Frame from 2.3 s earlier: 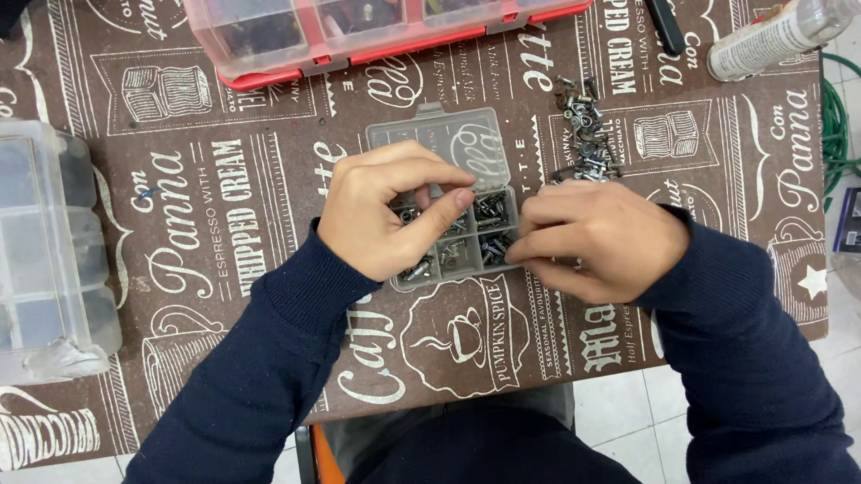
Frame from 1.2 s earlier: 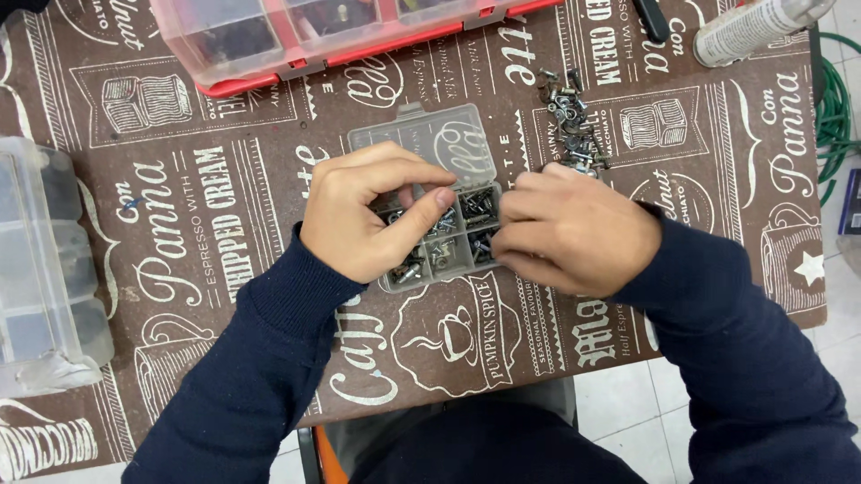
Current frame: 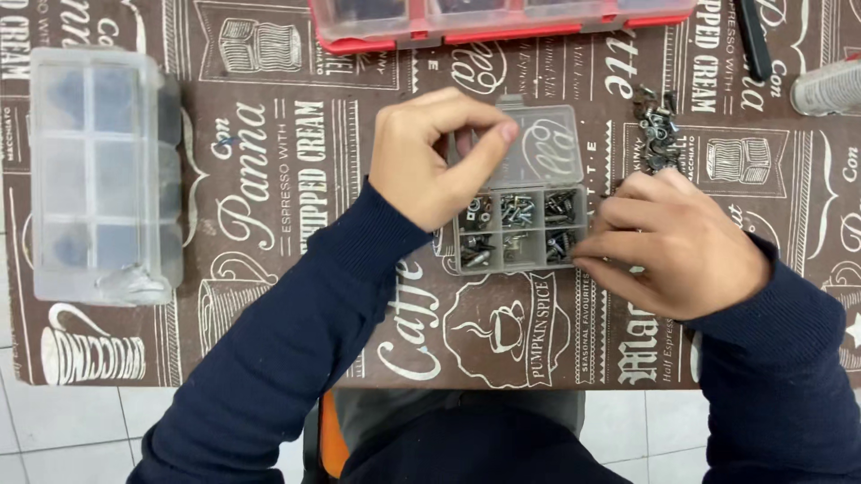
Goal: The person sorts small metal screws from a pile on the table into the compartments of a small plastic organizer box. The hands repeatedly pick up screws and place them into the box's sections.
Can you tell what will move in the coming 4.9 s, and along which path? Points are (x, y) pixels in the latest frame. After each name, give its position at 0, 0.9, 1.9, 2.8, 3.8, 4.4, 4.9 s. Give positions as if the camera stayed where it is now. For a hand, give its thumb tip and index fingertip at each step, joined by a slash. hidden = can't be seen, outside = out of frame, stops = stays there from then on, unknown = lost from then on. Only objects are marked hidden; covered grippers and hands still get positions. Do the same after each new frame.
small dark screw: hidden hidden (686, 87) (591, 199) (569, 196) hidden hidden
left hand: (510, 125)/(510, 136) (506, 129)/(504, 137) (545, 158)/(541, 169) (583, 225)/(595, 196) (547, 157)/(544, 159) (519, 132)/(517, 141) (516, 135)/(517, 141)
right hand: (577, 264)/(580, 258) (512, 250)/(501, 255) (718, 102)/(695, 96) (596, 208)/(599, 188) (574, 208)/(579, 192) (513, 243)/(493, 249) (511, 254)/(496, 251)

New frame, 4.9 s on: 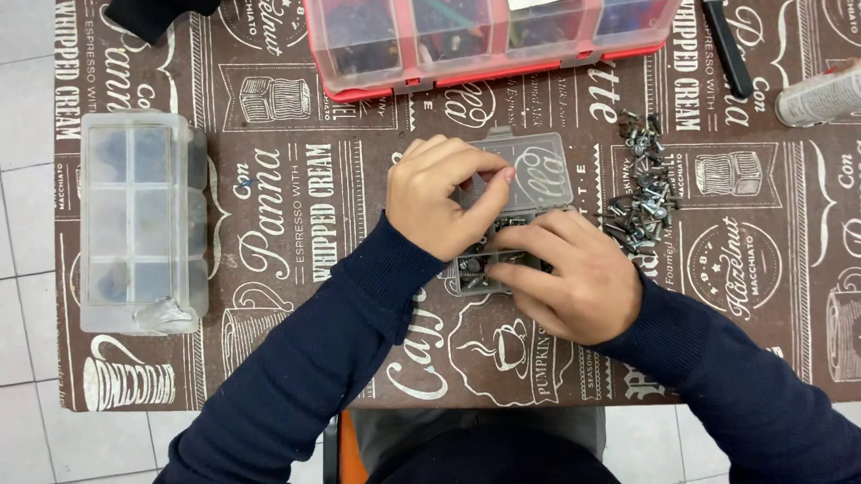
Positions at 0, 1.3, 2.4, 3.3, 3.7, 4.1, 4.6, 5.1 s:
long screw with wide head: hidden (552, 222) (530, 176) (531, 175) (562, 225) (564, 240) (566, 258) hidden
left hand: (505, 166)/(506, 172) (546, 228)/(559, 215) (523, 181)/(529, 182) (521, 180)/(528, 181) (547, 227)/(558, 221) (556, 246)/(587, 250) (557, 238)/(569, 237) (552, 223)/(553, 221)
right hand: (508, 275)/(495, 273) (577, 218)/(568, 220) (591, 280)/(563, 266) (593, 284)/(568, 270) (603, 281)/(582, 274) (578, 267)/(577, 254) (584, 271)/(589, 276) (571, 274)/(568, 256)

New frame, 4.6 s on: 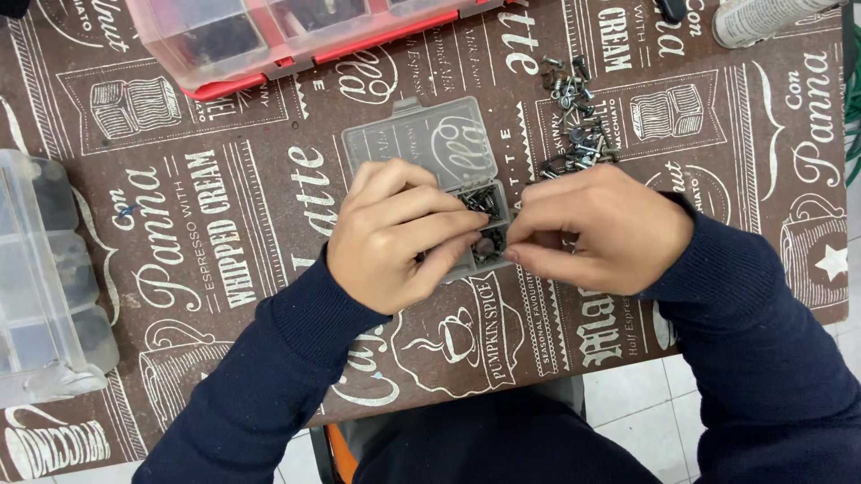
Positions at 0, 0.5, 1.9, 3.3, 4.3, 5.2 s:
left hand: (471, 225)/(484, 221) (463, 209)/(464, 206) (461, 209)/(463, 208) (456, 251)/(473, 250) (435, 230)/(451, 229) (451, 231)/(459, 230)
right hand: (509, 253)/(517, 256) (501, 254)/(496, 235) (497, 256)/(490, 236) (480, 250)/(496, 244) (491, 233)/(486, 245) (502, 238)/(521, 240)

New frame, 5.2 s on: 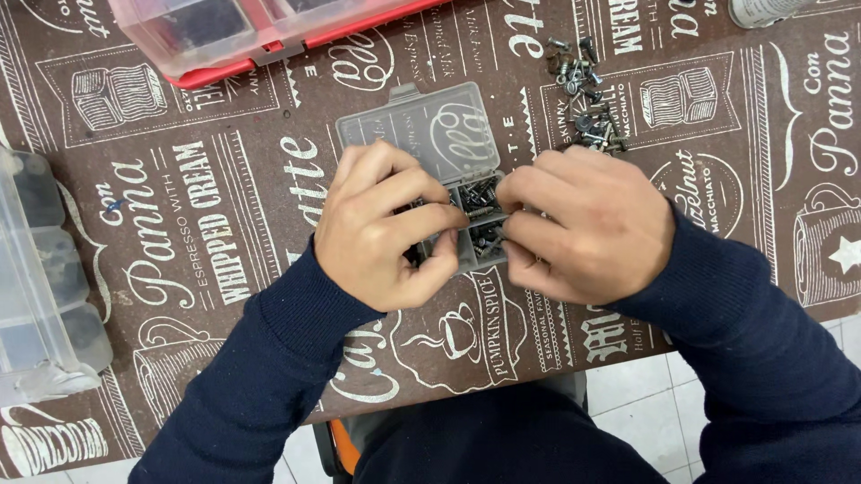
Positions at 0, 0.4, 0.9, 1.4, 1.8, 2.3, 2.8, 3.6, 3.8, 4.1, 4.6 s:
left hand: (451, 223)/(460, 223) (454, 223)/(460, 223) (454, 221)/(459, 221) (473, 257)/(478, 248) (485, 271)/(495, 246) (503, 279)/(488, 247) (502, 293)/(488, 253) (500, 276)/(473, 252) (497, 270)/(474, 238) (497, 265)/(477, 237) (500, 284)/(476, 262)
right hand: (505, 230)/(525, 232) (517, 241)/(502, 232) (522, 234)/(510, 241) (531, 246)/(518, 240) (524, 237)/(527, 231) (532, 239)/(536, 230) (540, 242)/(537, 230) (526, 257)/(515, 245) (519, 259)/(518, 249) (513, 230)/(517, 228) (520, 253)/(517, 247)

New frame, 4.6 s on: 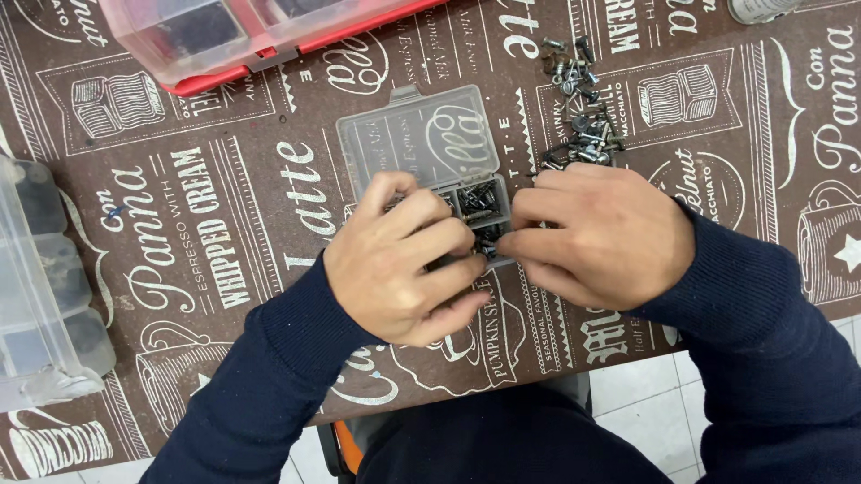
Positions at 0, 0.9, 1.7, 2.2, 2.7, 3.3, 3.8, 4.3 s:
thin black screw: hidden hidden hidden hidden hidden hidden (530, 173) (489, 238)
left hand: (496, 287)/(471, 265) (490, 286)/(472, 254) (491, 278)/(459, 241) (488, 278)/(449, 248) (493, 295)/(476, 255) (500, 277)/(473, 259) (492, 262)/(474, 248) (483, 255)/(479, 245)
right hand: (518, 255)/(515, 249) (506, 264)/(505, 259) (502, 261)/(484, 260) (514, 257)/(506, 247) (522, 256)/(506, 244) (580, 139)/(573, 115) (539, 167)/(538, 162) (497, 236)/(501, 247)

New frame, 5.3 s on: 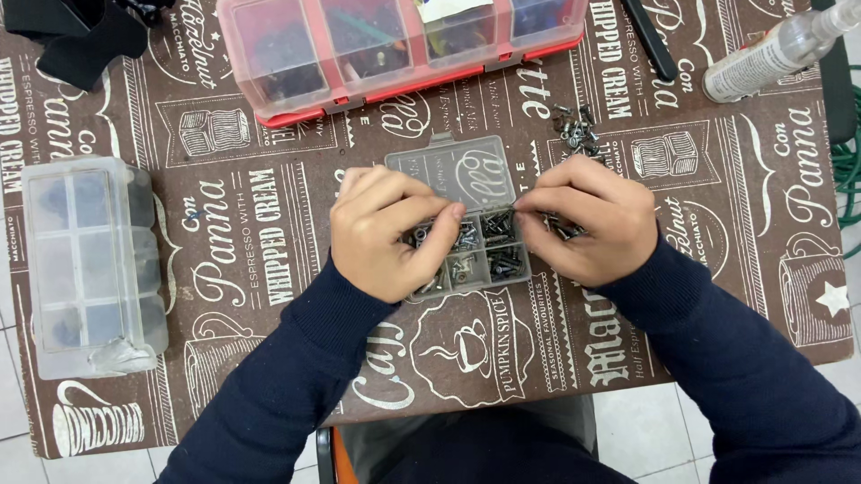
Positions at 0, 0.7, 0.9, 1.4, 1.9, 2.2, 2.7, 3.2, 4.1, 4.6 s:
small black screw: hidden hidden hidden hidden hidden hidden (546, 206) hidden hidden (524, 217)
left hand: (457, 204)/(450, 218) (462, 206)/(453, 222) (462, 205)/(453, 222) (464, 207)/(455, 223) (465, 209)/(456, 225) (480, 235)/(474, 223) (487, 259)/(485, 234) (490, 255)/(483, 234) (490, 254)/(477, 246) (495, 254)/(490, 239)
right hand: (518, 201)/(520, 210) (501, 215)/(508, 219) (504, 213)/(510, 217) (517, 218)/(504, 222) (515, 227)/(500, 223) (523, 226)/(504, 224) (555, 208)/(555, 203) (552, 217)/(553, 211) (540, 235)/(530, 217) (527, 221)/(521, 208)

